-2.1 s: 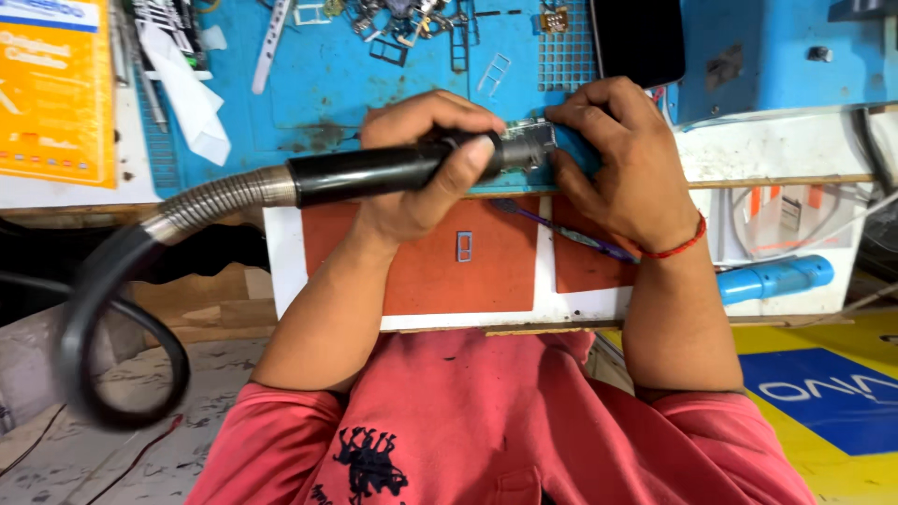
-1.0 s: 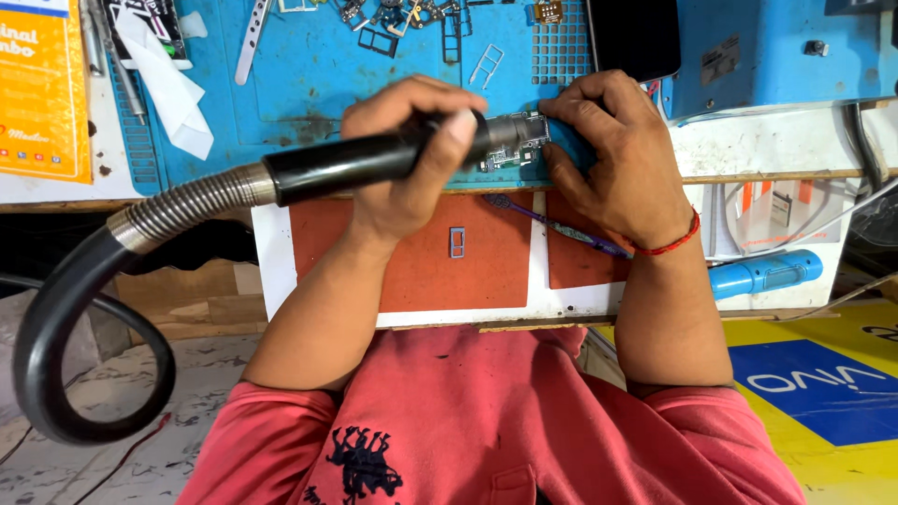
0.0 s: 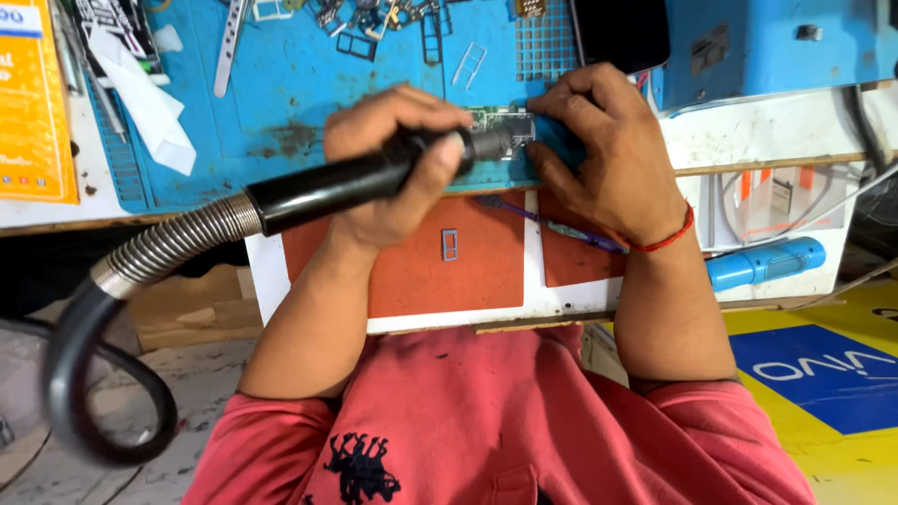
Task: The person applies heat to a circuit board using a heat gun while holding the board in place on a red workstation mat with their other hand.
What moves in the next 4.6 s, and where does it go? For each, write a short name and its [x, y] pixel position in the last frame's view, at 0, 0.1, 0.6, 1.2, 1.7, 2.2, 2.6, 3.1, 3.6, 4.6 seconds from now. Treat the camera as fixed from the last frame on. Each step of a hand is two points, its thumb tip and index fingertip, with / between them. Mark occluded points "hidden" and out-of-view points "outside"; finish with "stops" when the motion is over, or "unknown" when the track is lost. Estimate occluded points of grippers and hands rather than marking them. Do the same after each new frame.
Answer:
black hot air gun with hose: [351, 182] [345, 177] [361, 177] [358, 173] [351, 175] [350, 178] [350, 180] [317, 162] [315, 165] [328, 158]
small phone circuit board: [501, 133] [500, 137] [506, 138] [503, 136] [501, 136] [497, 143] [493, 142] [497, 138] [505, 154] [510, 146]
left hand: [453, 146]/[446, 127] [442, 128]/[442, 112] [464, 153]/[459, 133] [454, 142]/[453, 125] [448, 136]/[445, 120] [448, 129]/[441, 110] [442, 137]/[439, 117] [401, 101]/[407, 88] [421, 122]/[421, 112] [435, 113]/[436, 114]
right hand: [539, 151]/[536, 105] [537, 153]/[536, 106] [537, 154]/[536, 108] [545, 148]/[533, 102] [541, 147]/[534, 105] [539, 148]/[532, 110] [534, 147]/[534, 103] [475, 175]/[528, 96] [535, 190]/[524, 86] [538, 187]/[517, 98]

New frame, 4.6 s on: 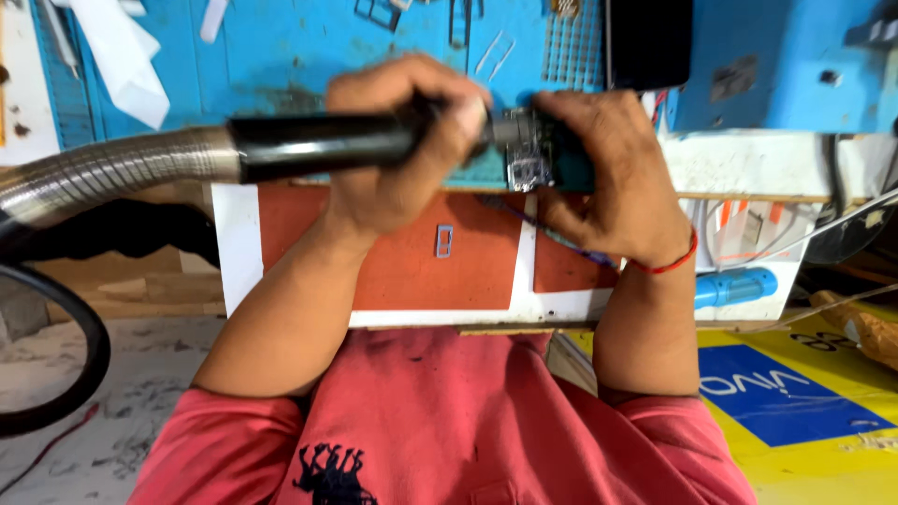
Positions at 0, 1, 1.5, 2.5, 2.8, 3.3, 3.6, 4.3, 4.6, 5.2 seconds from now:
black hot air gun with hose: [344, 143] [337, 143] [350, 136] [338, 148] [337, 145] [340, 153] [342, 142] [354, 149] [347, 150] [361, 162]
small phone circuit board: [526, 150] [527, 151] [526, 153] [517, 149] [519, 152] [530, 154] [534, 151] [542, 155] [546, 154] [553, 138]
left hand: [471, 109]/[467, 109] [461, 112]/[457, 125] [472, 112]/[467, 120] [460, 122]/[455, 128] [459, 128]/[456, 127] [456, 128]/[448, 118] [449, 119]/[446, 105] [462, 121]/[460, 110] [456, 117]/[451, 107] [473, 127]/[459, 110]
right hand: [547, 194]/[543, 101] [548, 191]/[550, 109] [543, 191]/[553, 110] [540, 191]/[544, 108] [543, 193]/[540, 109] [528, 195]/[544, 106] [544, 197]/[547, 99] [506, 206]/[567, 87] [527, 197]/[562, 96] [557, 165]/[580, 88]

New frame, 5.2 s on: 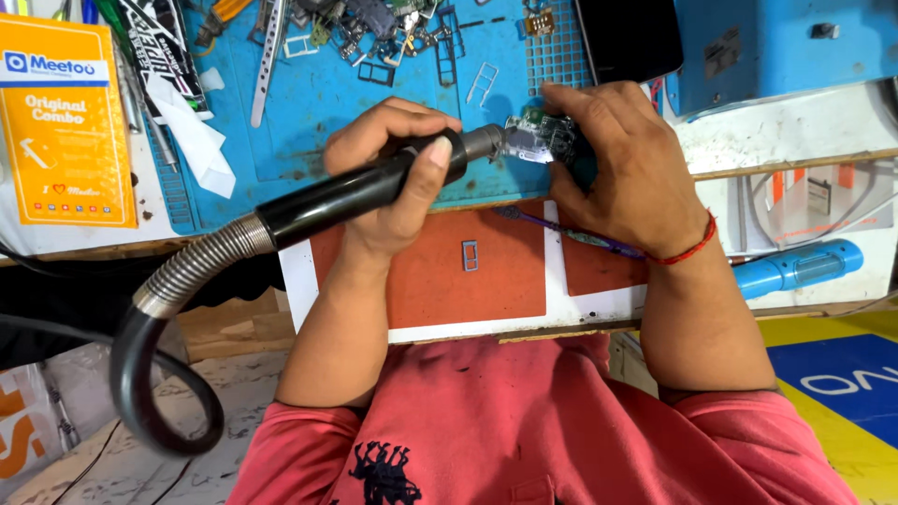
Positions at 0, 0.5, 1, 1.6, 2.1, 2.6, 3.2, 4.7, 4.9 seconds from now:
black hot air gun with hose: [354, 191] [362, 186] [374, 202] [347, 191] [359, 187] [343, 195] [363, 196] [327, 192] [356, 206]
small phone circuit board: [539, 137] [535, 151] [525, 152] [528, 153] [522, 150] [525, 150] [529, 150] [521, 150] [520, 151]
left hand: [442, 144]/[435, 131] [456, 149]/[457, 136] [466, 173]/[460, 155] [441, 151]/[443, 138] [453, 174]/[457, 159] [434, 154]/[436, 138] [458, 177]/[456, 164] [428, 150]/[425, 138] [451, 172]/[446, 156]
right hand: [553, 162]/[549, 87] [557, 175]/[533, 102] [553, 172]/[526, 107] [556, 173]/[530, 106] [550, 169]/[523, 100] [552, 174]/[526, 100] [559, 174]/[535, 100] [550, 173]/[528, 109] [547, 173]/[528, 107]

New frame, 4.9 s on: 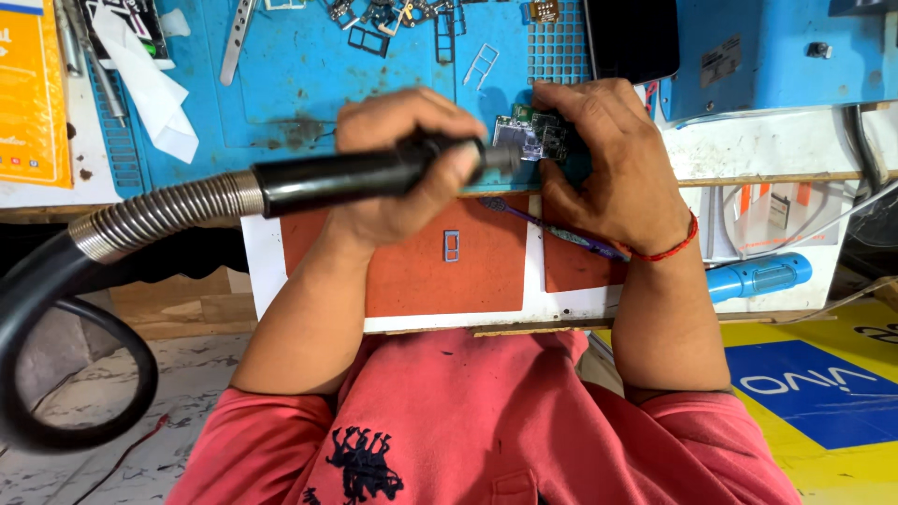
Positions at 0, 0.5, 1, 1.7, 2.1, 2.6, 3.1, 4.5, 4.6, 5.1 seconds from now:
black hot air gun with hose: [358, 175] [355, 182] [344, 167] [335, 161] [346, 176] [349, 178] [371, 166] [299, 137] [329, 141] [332, 107]
small phone circuit board: [529, 135] [529, 135] [529, 137] [524, 132] [523, 135] [525, 135] [529, 149] [526, 119] [531, 114] [532, 112]
left hand: [465, 148]/[458, 131] [470, 168]/[460, 144] [455, 149]/[451, 132] [440, 125]/[434, 114] [452, 146]/[448, 129] [458, 153]/[450, 133] [467, 151]/[461, 142] [398, 93]/[404, 80] [425, 101]/[423, 85] [435, 66]/[427, 66]
right hand: [550, 161]/[543, 90] [550, 162]/[540, 92] [551, 159]/[541, 91] [547, 160]/[542, 96] [549, 162]/[537, 97] [548, 161]/[538, 95] [566, 264]/[598, 200] [538, 152]/[541, 101] [538, 148]/[542, 100] [544, 147]/[548, 98]

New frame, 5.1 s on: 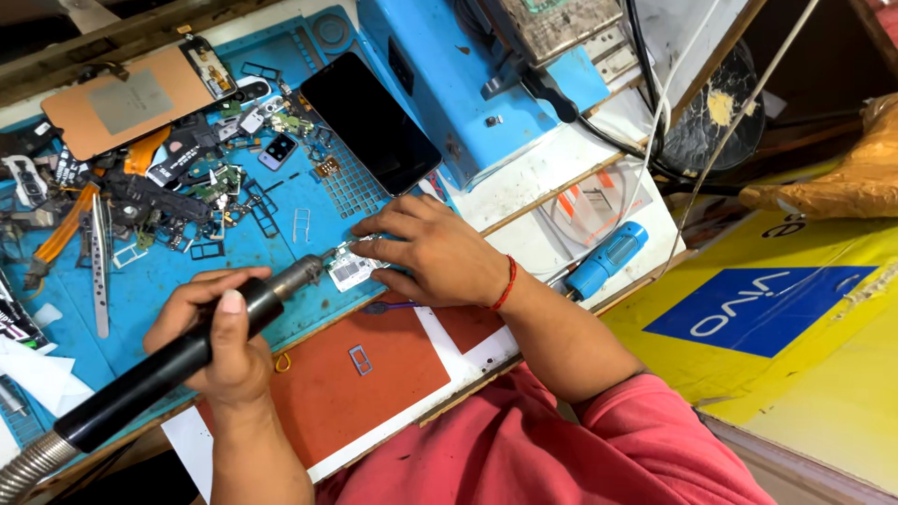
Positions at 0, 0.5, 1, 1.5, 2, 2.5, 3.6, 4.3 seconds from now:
black hot air gun with hose: [168, 365] [155, 363] [183, 354] [195, 355] [179, 352] [165, 351] [191, 359] [203, 357]
left hand: [239, 291]/[245, 284] [228, 293]/[241, 291] [253, 296]/[262, 289] [259, 290]/[264, 283] [250, 281]/[255, 282] [231, 286]/[243, 280] [264, 297]/[269, 286] [273, 293]/[277, 287]
right hand: [380, 280]/[357, 250] [379, 278]/[354, 250] [384, 274]/[360, 245] [386, 275]/[360, 248] [388, 275]/[364, 247] [382, 268]/[359, 245] [381, 269]/[348, 220] [382, 268]/[353, 224]

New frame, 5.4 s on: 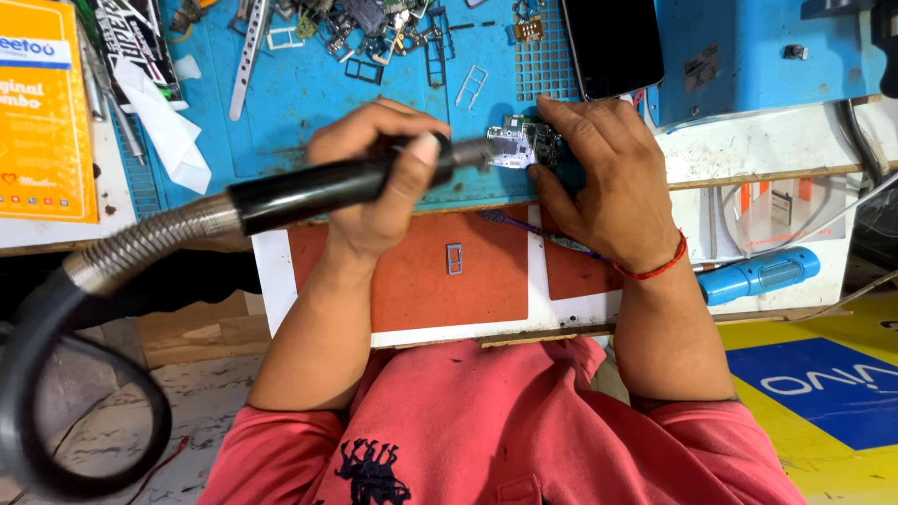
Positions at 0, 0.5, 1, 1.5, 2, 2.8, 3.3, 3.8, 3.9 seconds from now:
black hot air gun with hose: [331, 187] [349, 201] [347, 198] [337, 189] [344, 194] [351, 209] [328, 202] [316, 181] [328, 196]
left hand: [431, 148]/[427, 137] [445, 164]/[439, 148] [450, 175]/[442, 153] [448, 166]/[443, 146] [454, 172]/[444, 154] [457, 180]/[449, 157] [437, 179]/[432, 155] [423, 155]/[423, 143] [434, 171]/[432, 154]
right hand: [539, 167]/[543, 101] [539, 169]/[538, 103] [541, 169]/[536, 106] [540, 168]/[538, 114] [539, 167]/[536, 113] [537, 170]/[537, 112] [530, 172]/[532, 116] [536, 168]/[526, 115] [537, 168]/[525, 119]

